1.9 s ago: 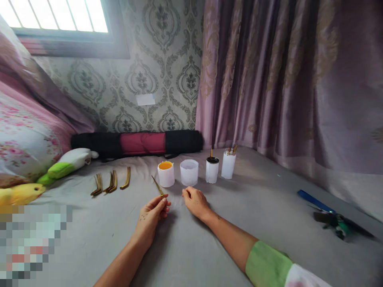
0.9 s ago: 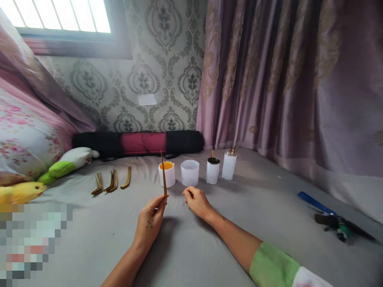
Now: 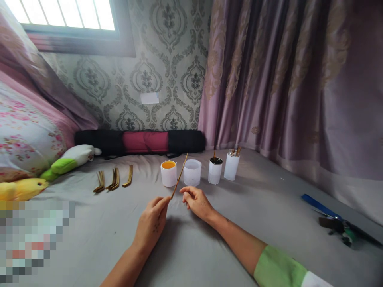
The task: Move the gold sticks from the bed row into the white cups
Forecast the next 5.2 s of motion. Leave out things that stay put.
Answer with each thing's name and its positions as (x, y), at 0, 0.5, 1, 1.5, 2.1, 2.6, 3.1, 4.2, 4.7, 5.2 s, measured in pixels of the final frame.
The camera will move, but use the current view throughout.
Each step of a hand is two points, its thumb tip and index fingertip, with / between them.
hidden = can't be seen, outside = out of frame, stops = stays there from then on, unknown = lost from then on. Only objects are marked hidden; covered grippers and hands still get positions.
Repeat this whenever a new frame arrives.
bent gold stick: (180, 176) (183, 185) (183, 188) (184, 190) (189, 188) (189, 188) (190, 188) (190, 188) (189, 189) (187, 193)
left hand: (168, 206)/(174, 199) (168, 208)/(176, 200) (168, 210)/(176, 205) (169, 210)/(176, 205) (170, 209)/(175, 205) (171, 207)/(174, 206) (172, 201)/(174, 203) (176, 208)/(178, 208) stops
right hand: (184, 193)/(180, 193) (185, 193)/(181, 190) (186, 193)/(182, 190) (185, 191)/(182, 191) (184, 189)/(182, 192) (186, 188)/(183, 191) (188, 186)/(185, 190) (187, 188)/(184, 192) (191, 184)/(188, 187) (199, 174)/(196, 178)

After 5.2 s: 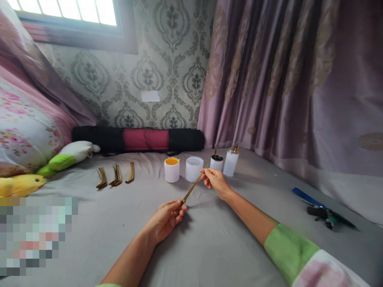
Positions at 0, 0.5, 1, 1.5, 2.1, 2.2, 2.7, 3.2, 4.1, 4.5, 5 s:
bent gold stick: (193, 187) (195, 187) (195, 187) (196, 186) (217, 173) (219, 171) (229, 156) (233, 146) (226, 146) (221, 148) (217, 150)
left hand: (183, 202)/(184, 201) (183, 203)/(183, 202) (183, 203)/(183, 201) (181, 201)/(182, 200) (177, 201)/(179, 198) (176, 200)/(179, 198) stops
right hand: (205, 169)/(201, 173) (210, 166)/(208, 170) (211, 168)/(209, 172) (214, 166)/(212, 170) (231, 157)/(229, 160) (234, 154)/(231, 157) (245, 139)/(242, 143) (247, 129)/(244, 134) (233, 131)/(230, 134) (226, 134)/(224, 138) (222, 139)/(220, 143)

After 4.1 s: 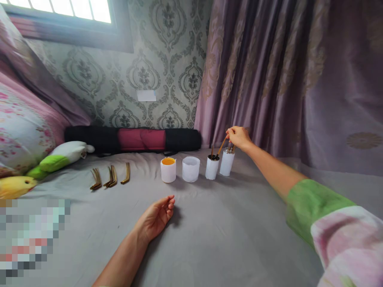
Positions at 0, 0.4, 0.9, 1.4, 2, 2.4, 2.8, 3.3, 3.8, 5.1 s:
bent gold stick: (222, 146) (217, 148) (213, 149) stops
right hand: (229, 131)/(226, 134) (222, 134)/(220, 138) (218, 139)/(216, 142) (217, 142)/(215, 145) (217, 145)/(214, 148) (217, 146)/(214, 149) (216, 147)/(214, 150) (215, 148)/(213, 152) (215, 147)/(214, 151) (221, 138)/(219, 142)

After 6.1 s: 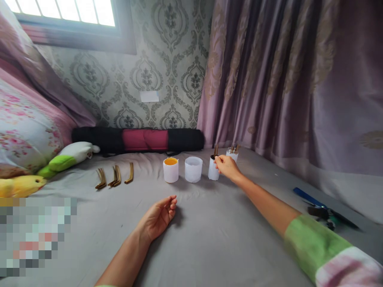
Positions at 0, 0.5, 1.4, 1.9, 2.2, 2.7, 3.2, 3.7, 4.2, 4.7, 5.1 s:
left hand: (172, 199)/(174, 197) (172, 199)/(174, 197) (171, 195)/(173, 194) (166, 189)/(166, 188) (159, 184)/(157, 184) (148, 179)/(146, 181) unknown
right hand: (216, 158)/(214, 164) (203, 170)/(202, 178) (188, 184)/(188, 191) stops

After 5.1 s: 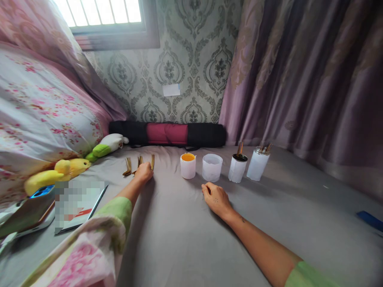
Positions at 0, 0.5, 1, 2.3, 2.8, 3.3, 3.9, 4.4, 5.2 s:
bent gold stick: hidden hidden hidden hidden (150, 165) (155, 165) (160, 165) (162, 168) (169, 173)

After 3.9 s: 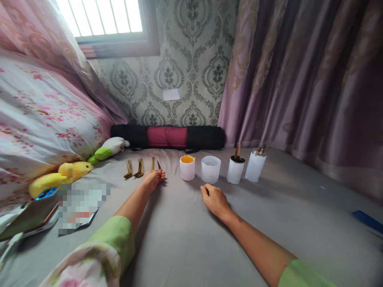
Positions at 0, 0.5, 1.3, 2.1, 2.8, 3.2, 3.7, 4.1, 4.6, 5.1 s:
bent gold stick: (160, 167) (162, 170) (169, 175) (171, 176) (178, 169) (182, 168) (190, 169) (197, 170) (200, 176) (203, 181)
left hand: (162, 173)/(162, 170) (167, 176)/(167, 173) (176, 181)/(177, 179) (182, 190)/(182, 186) (183, 194)/(186, 188) (182, 195)/(187, 190) (183, 196)/(190, 191) (183, 199)/(191, 193) (182, 202)/(191, 195) (182, 204)/(191, 199)
right hand: (203, 187)/(204, 194) (203, 187)/(204, 194) (203, 188)/(204, 194) (203, 188)/(202, 194) (204, 189)/(201, 193) (204, 188)/(201, 191) (203, 187)/(199, 190) (202, 187)/(198, 187) (198, 188)/(195, 187) (199, 187)/(195, 186)

